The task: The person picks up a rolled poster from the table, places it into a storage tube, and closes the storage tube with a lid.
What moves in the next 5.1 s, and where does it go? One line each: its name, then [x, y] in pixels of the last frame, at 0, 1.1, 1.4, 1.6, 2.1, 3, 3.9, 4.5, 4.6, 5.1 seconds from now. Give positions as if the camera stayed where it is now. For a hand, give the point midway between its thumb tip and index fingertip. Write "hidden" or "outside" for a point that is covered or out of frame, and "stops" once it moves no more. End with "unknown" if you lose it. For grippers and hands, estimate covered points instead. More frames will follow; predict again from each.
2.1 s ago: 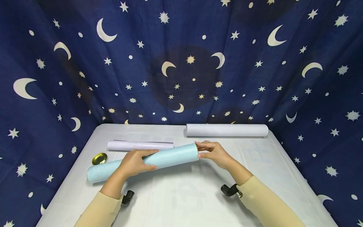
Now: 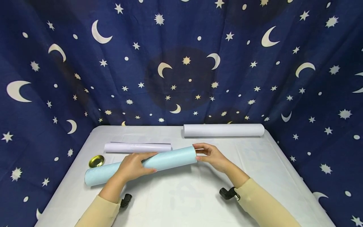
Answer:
light blue storage tube: [141, 166] [137, 166] [133, 164] [132, 160] [128, 149] [128, 137] [131, 135] [133, 135] stops
left hand: [162, 163] [159, 164] [156, 161] [154, 158] [151, 148] [150, 136] [152, 134] stops
right hand: [200, 153] [202, 154] [206, 152] [210, 149] [218, 140] [224, 129] [223, 128] [220, 130] stops

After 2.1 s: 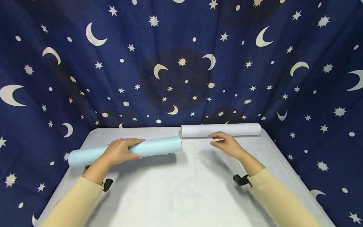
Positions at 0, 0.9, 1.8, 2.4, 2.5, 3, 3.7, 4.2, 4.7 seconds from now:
light blue storage tube: [125, 151] [125, 139] [128, 137] [130, 137] stops
left hand: [148, 149] [147, 137] [149, 136] [150, 137] [151, 137] [152, 136] [149, 135] [150, 140] [147, 145]
right hand: [215, 140] [221, 129] [220, 128] [218, 130] [218, 130] [218, 130] [217, 131] [217, 132] [218, 135]

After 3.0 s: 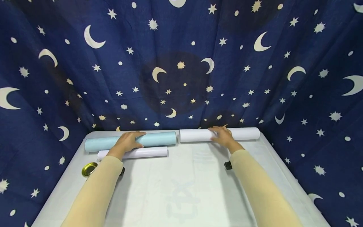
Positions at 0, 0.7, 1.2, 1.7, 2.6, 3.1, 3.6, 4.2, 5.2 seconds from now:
white storage tube: [220, 134] [219, 134] [220, 135] [222, 138] [224, 143] [225, 146] [225, 147] [224, 148] [220, 152]
left hand: [150, 139] [147, 138] [148, 143] [145, 148] [141, 154] [141, 157] [140, 155] [139, 149] [145, 150]
right hand: [216, 133] [215, 134] [216, 135] [217, 138] [218, 142] [218, 145] [217, 146] [216, 147] [212, 151]

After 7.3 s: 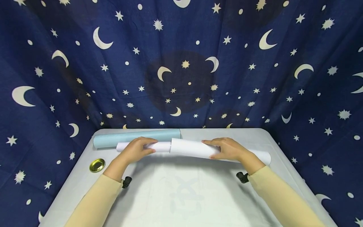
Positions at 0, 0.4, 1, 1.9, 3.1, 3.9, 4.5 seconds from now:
rolled white poster: [150, 147] [153, 148] [155, 149] [157, 149] [161, 151] [161, 153] [164, 153]
left hand: [162, 146] [164, 148] [166, 149] [166, 149] [150, 149] [152, 152] [158, 153]

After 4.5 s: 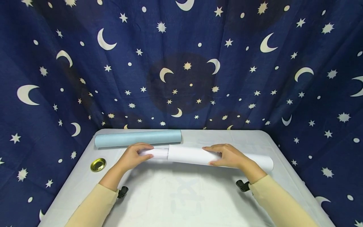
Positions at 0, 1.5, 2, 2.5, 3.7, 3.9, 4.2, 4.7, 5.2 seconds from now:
left hand: [159, 153] [161, 151] [157, 151] [154, 151] [160, 153] [161, 153] [162, 153] [167, 155] [169, 156]

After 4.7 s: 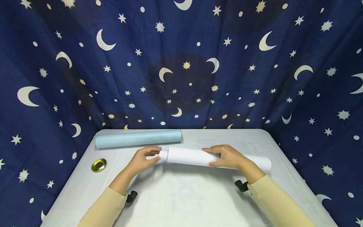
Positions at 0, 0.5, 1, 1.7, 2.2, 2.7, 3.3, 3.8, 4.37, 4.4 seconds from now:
left hand: [167, 155] [169, 155] [173, 155] [172, 156] [165, 155] [156, 154] [141, 153] [126, 153] [114, 155] [113, 155]

